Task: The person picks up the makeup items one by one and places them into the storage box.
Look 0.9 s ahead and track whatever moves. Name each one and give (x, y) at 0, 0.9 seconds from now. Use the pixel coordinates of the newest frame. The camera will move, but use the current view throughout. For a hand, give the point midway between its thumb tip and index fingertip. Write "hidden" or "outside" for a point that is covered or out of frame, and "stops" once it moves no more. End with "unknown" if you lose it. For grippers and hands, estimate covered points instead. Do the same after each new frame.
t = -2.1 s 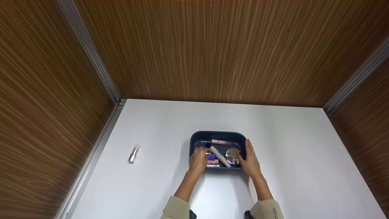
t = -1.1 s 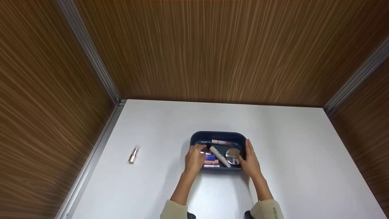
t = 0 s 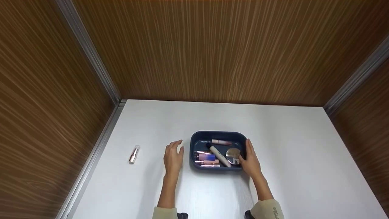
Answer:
left hand: (186, 142) (157, 144)

